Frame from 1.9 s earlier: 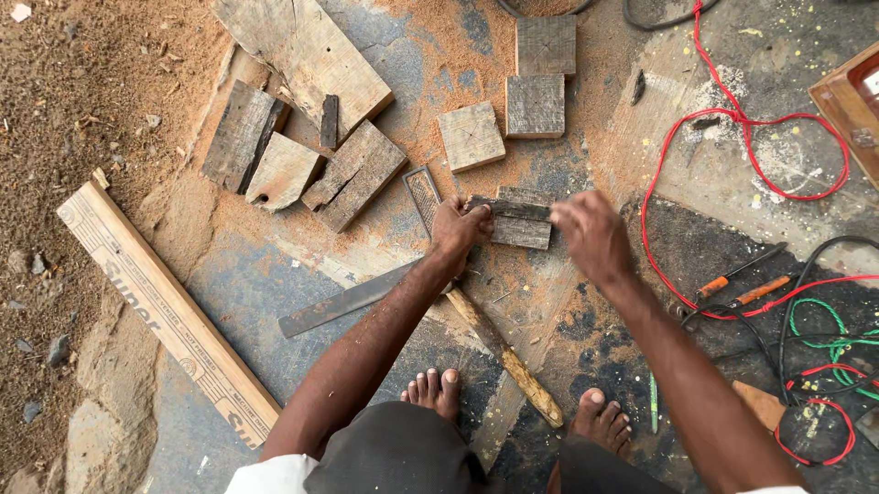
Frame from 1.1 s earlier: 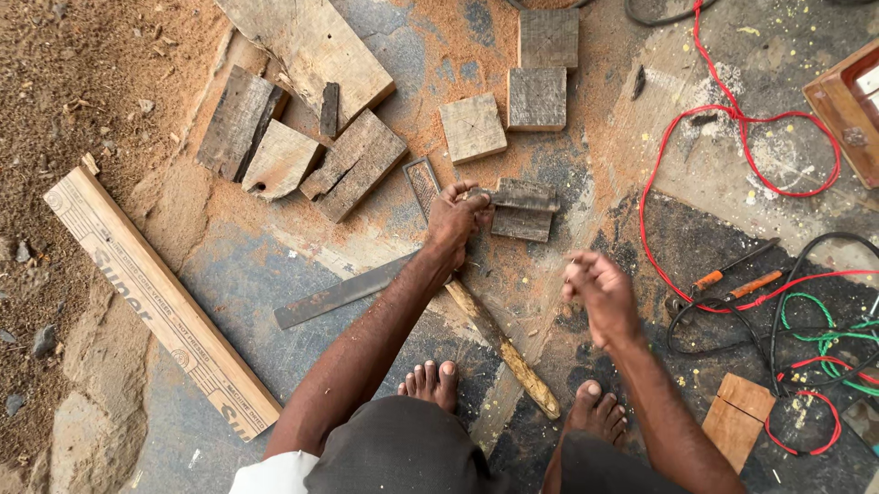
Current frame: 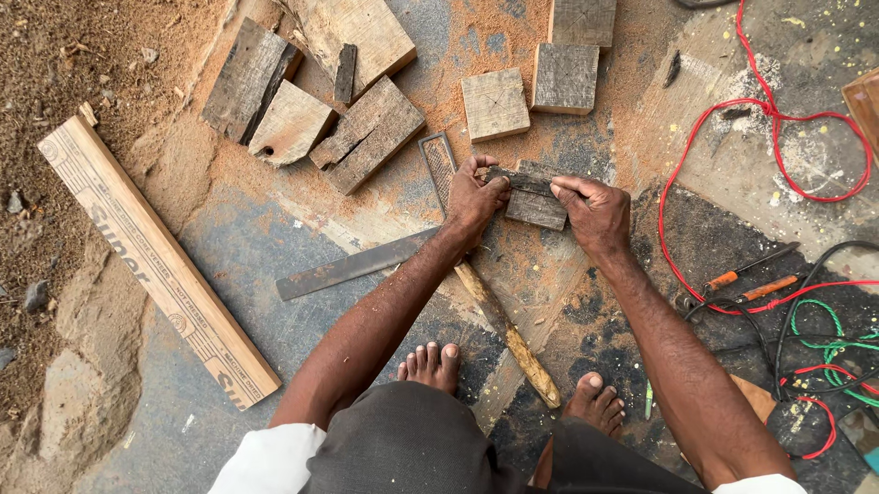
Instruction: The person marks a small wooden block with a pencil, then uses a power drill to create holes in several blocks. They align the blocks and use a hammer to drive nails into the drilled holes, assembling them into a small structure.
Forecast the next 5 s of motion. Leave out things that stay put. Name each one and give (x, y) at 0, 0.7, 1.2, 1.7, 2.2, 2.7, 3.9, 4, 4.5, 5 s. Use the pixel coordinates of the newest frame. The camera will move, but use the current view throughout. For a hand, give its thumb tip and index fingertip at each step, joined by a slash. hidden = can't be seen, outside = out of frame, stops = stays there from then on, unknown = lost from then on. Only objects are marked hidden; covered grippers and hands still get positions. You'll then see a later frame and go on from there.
wooden-handled hammer: (500, 324) (500, 324) (500, 324) (549, 318) (599, 234) (605, 230) (652, 233) (653, 231) (587, 123) (582, 121)
thin dark wooden strip: (529, 184) (549, 187) (552, 192) (552, 192) (542, 191) (552, 192) (549, 173) (541, 117) (526, 107) (523, 107)
left hand: (507, 175)/(497, 157) (552, 190)/(549, 180) (549, 192)/(545, 186) (547, 194)/(545, 190) (545, 195)/(545, 190) (543, 196)/(543, 191) (535, 171)/(536, 155) (524, 130)/(526, 120) (525, 119)/(522, 108) (525, 118)/(519, 108)
right hand: (557, 190)/(557, 184) (558, 187)/(553, 180) (572, 206)/(575, 200) (573, 358)/(572, 307) (598, 275)/(615, 238) (603, 273)/(623, 237) (637, 274)/(670, 236) (638, 274)/(670, 236) (592, 178)/(604, 142) (586, 173)/(600, 130)

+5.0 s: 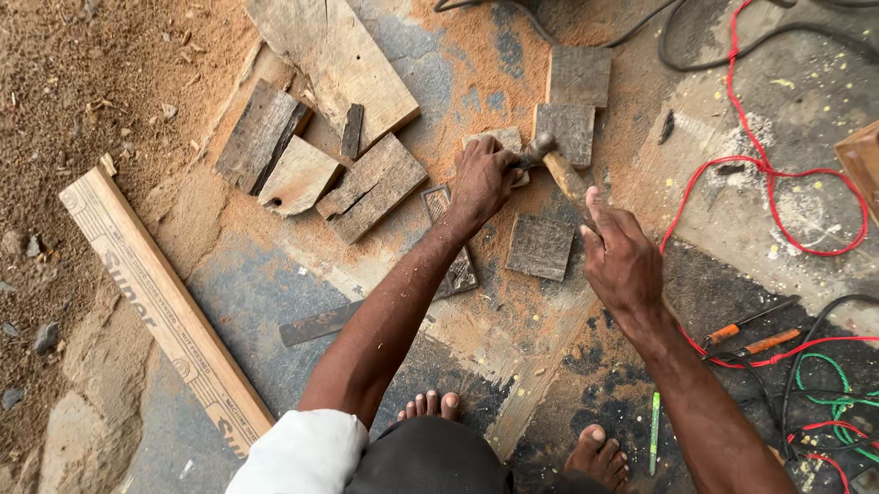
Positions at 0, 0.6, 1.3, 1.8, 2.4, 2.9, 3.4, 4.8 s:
wooden-handled hammer: (577, 192) (625, 375) (625, 375) (621, 354) (588, 309) (587, 307) (587, 305) (626, 413)
thin dark wooden strip: (523, 161) (557, 216) (544, 242) (545, 248) (539, 246) (539, 245) (539, 247) (524, 260)
left hand: (525, 171)/(520, 161) (537, 219)/(539, 222) (538, 246)/(542, 227) (529, 251)/(538, 234) (532, 251)/(542, 233) (531, 248)/(539, 233) (534, 250)/(542, 231) (381, 320)/(374, 304)
right hand: (585, 228)/(597, 188) (628, 314)/(647, 286) (566, 245)/(562, 235) (599, 293)/(627, 283) (589, 308)/(600, 283) (588, 310)/(600, 279) (593, 310)/(606, 280) (552, 409)/(550, 396)

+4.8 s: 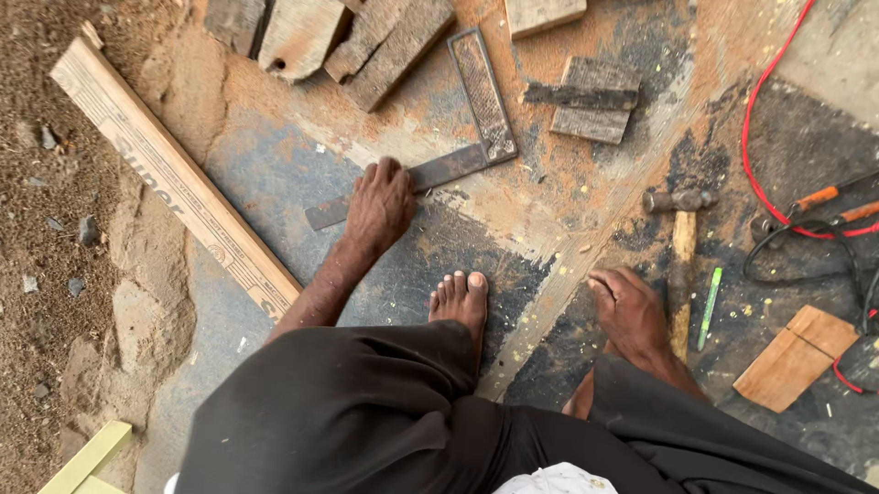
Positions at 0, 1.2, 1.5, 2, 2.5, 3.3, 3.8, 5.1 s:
wooden-handled hammer: (681, 268) (681, 268) (681, 268) (681, 268) (681, 268) (681, 268) (680, 281) (646, 133)
thin dark wooden strip: (580, 96) (580, 96) (580, 96) (580, 96) (580, 96) (580, 96) (592, 98) (601, 91)
left hand: (412, 198)/(403, 181) (446, 254)/(442, 231) (430, 210)/(431, 185) (421, 171)/(427, 149) (435, 166)/(448, 147) (548, 176)/(547, 182) (564, 93)/(567, 92) (564, 99)/(568, 79)
right hand: (595, 285)/(593, 273) outside outside outside outside (596, 212)/(594, 204) (661, 279)/(696, 255) (634, 154)/(644, 118)

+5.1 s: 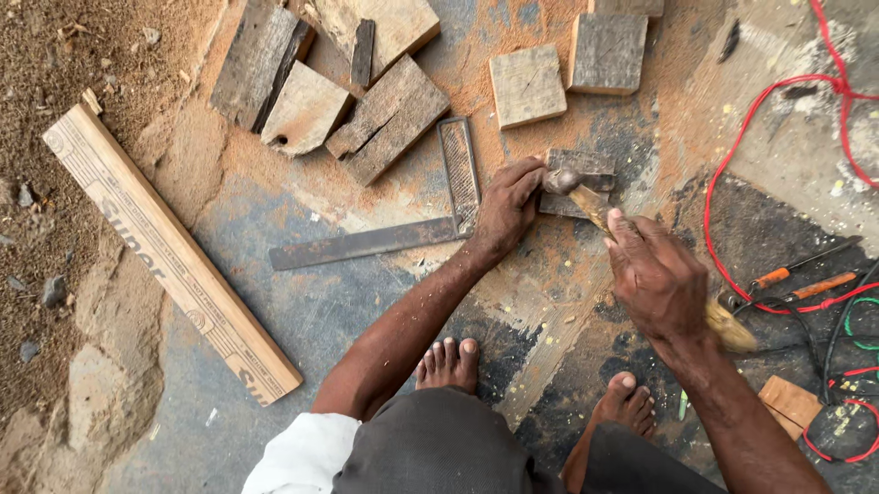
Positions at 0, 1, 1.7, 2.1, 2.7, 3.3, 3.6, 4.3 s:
wooden-handled hammer: (632, 244) (626, 255) (598, 347) stops
thin dark wooden strip: (580, 181) (570, 184) (558, 200) (583, 195) (593, 209) (594, 193) (592, 180) (578, 213)
left hand: (545, 184)/(548, 166) (552, 186)/(554, 160) (596, 184)/(621, 164) (582, 176)/(591, 132) (573, 231)/(578, 134) (560, 230)/(571, 170) (564, 230)/(578, 183) (567, 232)/(573, 183)
right hand: (612, 240)/(619, 208) (629, 283)/(642, 249) (508, 247)/(514, 202) (570, 253)/(568, 235) (598, 235)/(612, 207) (624, 208)/(621, 183) (643, 174)/(605, 156) (594, 253)/(587, 222)

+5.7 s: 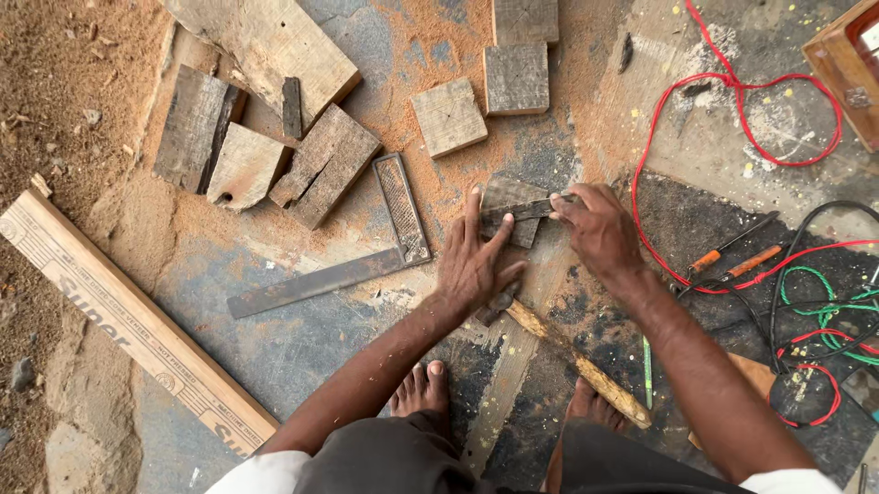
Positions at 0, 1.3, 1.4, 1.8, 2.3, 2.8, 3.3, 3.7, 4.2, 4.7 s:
wooden-handled hammer: (563, 351) (563, 351) (563, 351) (563, 351) (610, 287) (611, 282) (568, 348) stops
thin dark wooden strip: (526, 210) (531, 201) (528, 212) (539, 220) (533, 215) (532, 214) (539, 215) (544, 208) (547, 214) (550, 205)
square grey wooden block: (512, 211) (520, 209) (518, 211) (521, 207) (523, 203) (522, 204) (520, 204) (521, 200) stops
left hand: (526, 265)/(511, 217) (511, 256)/(516, 220) (512, 256)/(513, 218) (513, 251)/(513, 210) (515, 253)/(514, 207) (515, 249)/(513, 207) (514, 248)/(515, 207) (513, 252)/(515, 205) (527, 241)/(518, 199) (529, 242)/(519, 205)
right hand: (561, 213)/(555, 202) (573, 192)/(548, 183) (574, 198)/(554, 199) (549, 287)/(571, 265) (602, 299)/(619, 273) (600, 277)/(604, 258) (572, 254)/(582, 218) (567, 224)/(561, 205) (568, 235)/(565, 216) (577, 215)/(565, 197)

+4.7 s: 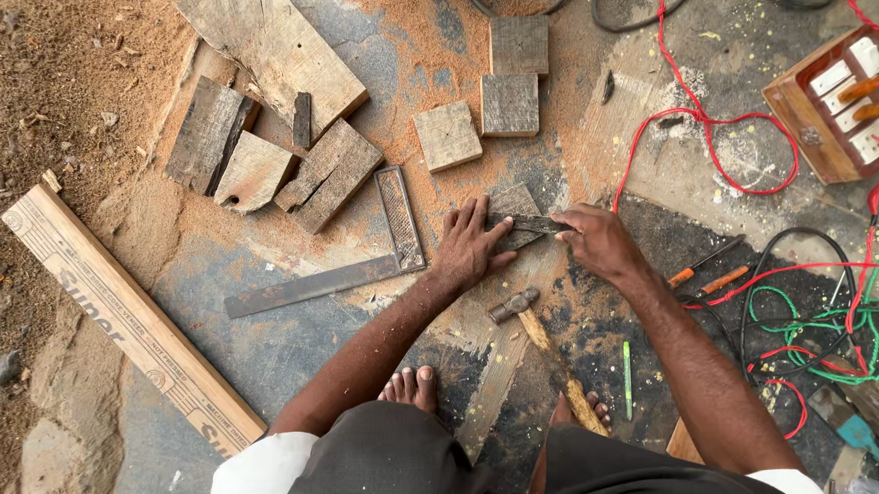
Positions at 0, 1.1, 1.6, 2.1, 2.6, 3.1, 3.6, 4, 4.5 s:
thin dark wooden strip: (536, 224) (529, 214) (525, 219) (526, 221) (531, 238) (527, 245) (532, 228) (526, 227) (534, 226)
right hand: (560, 233)/(550, 217) (582, 217)/(544, 201) (564, 210)/(544, 204) (572, 212)/(539, 205) (549, 259)/(547, 245) (534, 265)/(539, 253) (574, 240)/(550, 217) (558, 230)/(552, 224) (558, 232)/(557, 217)

